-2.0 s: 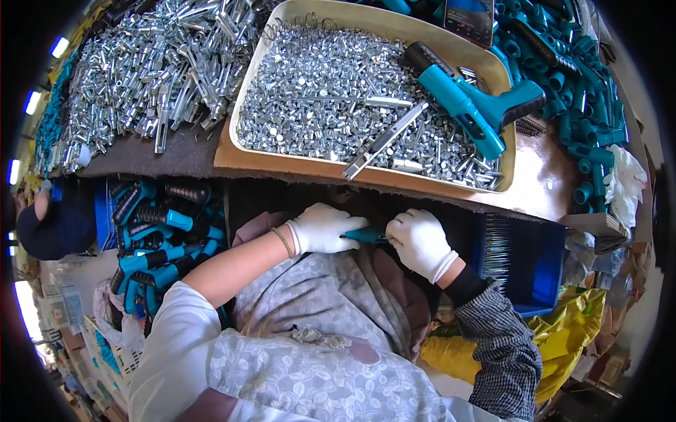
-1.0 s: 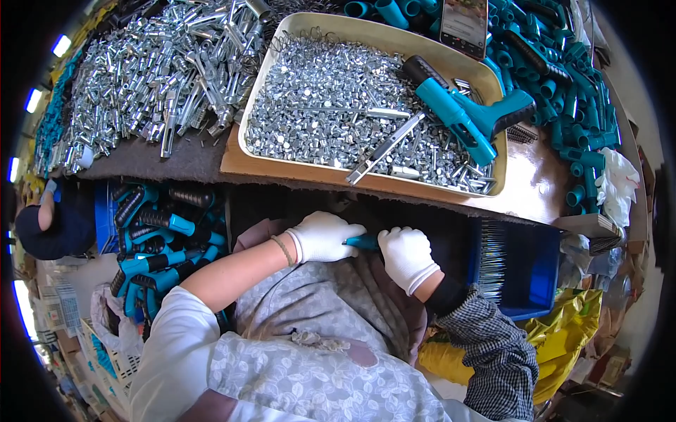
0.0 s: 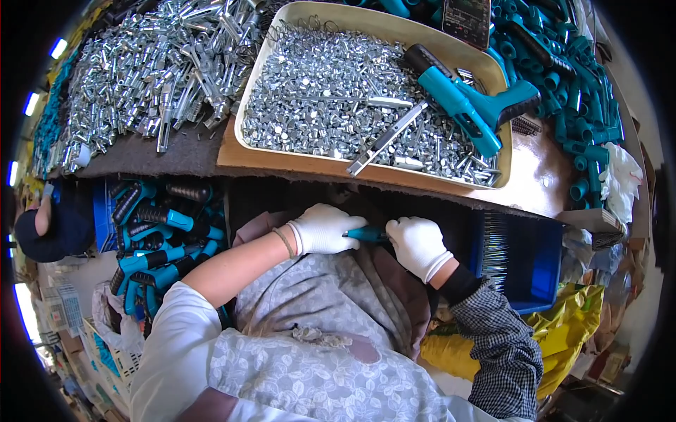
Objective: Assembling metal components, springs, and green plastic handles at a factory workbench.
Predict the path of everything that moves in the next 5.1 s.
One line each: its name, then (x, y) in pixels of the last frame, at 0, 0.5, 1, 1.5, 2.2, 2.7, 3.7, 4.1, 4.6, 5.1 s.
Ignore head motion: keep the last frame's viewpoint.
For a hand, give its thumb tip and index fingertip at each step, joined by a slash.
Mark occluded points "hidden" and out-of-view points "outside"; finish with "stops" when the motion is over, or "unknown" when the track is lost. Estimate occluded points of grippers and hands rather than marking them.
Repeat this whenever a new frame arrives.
right hand: (394, 236)/(395, 235) (393, 231)/(393, 231) (403, 225)/(396, 222) (395, 222)/(386, 215) (395, 232)/(395, 232) (387, 236)/(391, 238) (393, 233)/(394, 234) (387, 235)/(390, 236) (389, 233)/(388, 231) (387, 237)/(390, 237)

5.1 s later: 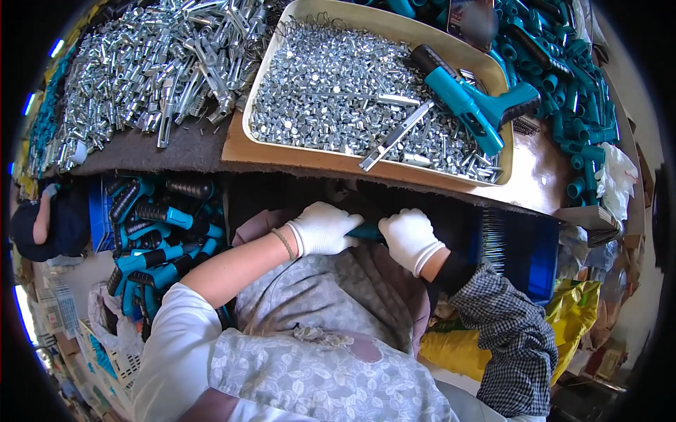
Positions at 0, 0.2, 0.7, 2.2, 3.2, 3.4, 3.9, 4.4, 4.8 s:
teal plastic tube housing: (367, 232) (367, 233) (366, 232) (369, 235) (369, 233) (368, 232) (367, 231) (357, 234) (352, 231)
right hand: (388, 234)/(391, 234) (388, 235)/(389, 236) (390, 234)/(391, 234) (399, 239)/(398, 238) (394, 231)/(395, 233) (395, 229)/(393, 229) (391, 214)/(385, 209) (365, 210)/(359, 202) (363, 203)/(358, 195)

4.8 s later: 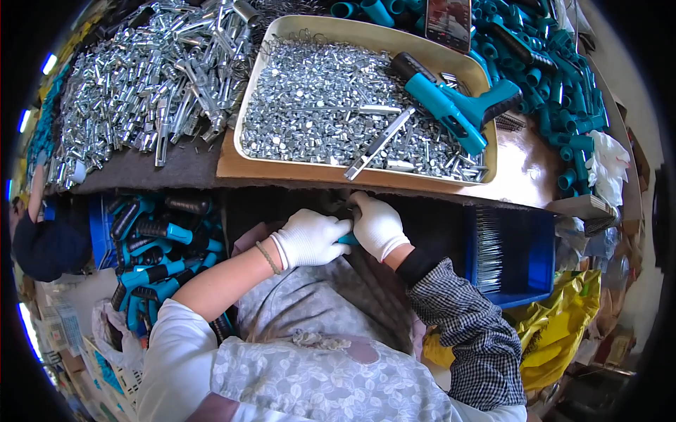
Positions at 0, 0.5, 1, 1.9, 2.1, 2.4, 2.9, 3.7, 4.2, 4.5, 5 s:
teal plastic tube housing: (348, 238) (365, 236) (371, 238) (370, 238) (369, 240) (369, 235) (370, 237) (381, 242) (362, 81) (362, 69) (362, 69)
metal plunger assembly with spring: hidden hidden hidden hidden hidden hidden hidden (307, 256) (231, 213) (287, 262) (313, 276)
small metal pin: hidden (399, 215) (408, 228) (407, 225) (406, 228) (403, 225) (427, 199) hidden hidden hidden hidden
left hand: (349, 250)/(339, 233) (350, 250)/(352, 231) (353, 254)/(359, 233) (355, 253)/(360, 233) (358, 255)/(361, 234) (359, 249)/(361, 230) (356, 251)/(356, 233) (303, 272)/(308, 239) (227, 247)/(216, 206) (261, 293)/(253, 249) (276, 304)/(281, 269)
right hand: (357, 210)/(351, 203) (404, 221)/(397, 210) (414, 230)/(410, 224) (414, 228)/(411, 222) (411, 229)/(409, 225) (410, 226)/(407, 221) (436, 212)/(437, 201) (394, 256)/(382, 222) (380, 111)/(371, 77) (380, 235)/(318, 204) (385, 236)/(329, 230)

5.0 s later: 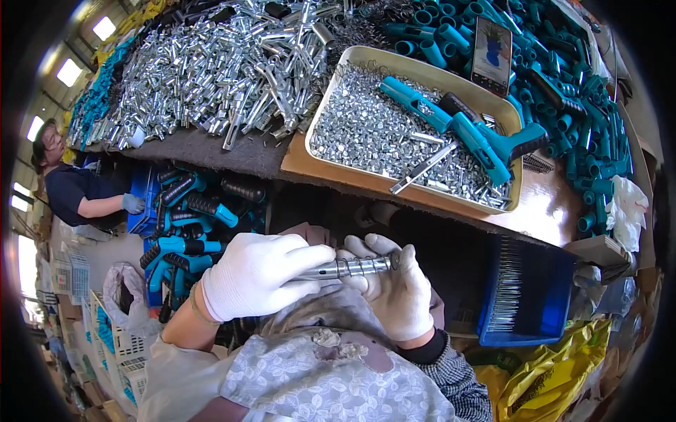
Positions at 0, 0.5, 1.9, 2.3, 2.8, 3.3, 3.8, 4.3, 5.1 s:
metal plunger assembly with spring: (349, 268) (323, 277) (332, 282) (332, 283) (333, 291) (337, 288) (346, 298) (380, 262) (349, 289)
short metal sleeve piece: hidden (288, 257) hidden hidden hidden hidden hidden hidden (333, 113)
left hand: (310, 286)/(324, 254) (309, 284)/(322, 257) (317, 282)/(324, 261) (317, 288)/(325, 263) (313, 290)/(326, 272) (314, 293)/(329, 272) (311, 277)/(319, 275) (351, 173)/(366, 151) (342, 303)/(347, 282)
right hand: (415, 245)/(368, 234) (358, 296)/(340, 288) (359, 298)/(345, 296) (358, 302)/(341, 291) (355, 305)/(338, 290) (360, 305)/(346, 290) (360, 310)/(353, 289) (398, 278)/(378, 260) (400, 271)/(371, 264)

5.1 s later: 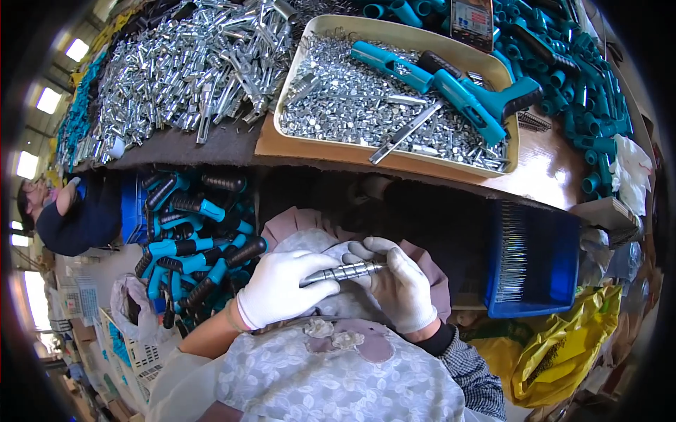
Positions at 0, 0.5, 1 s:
right hand: (395, 247)/(364, 243) (395, 250)/(377, 244) (391, 250)/(380, 254)

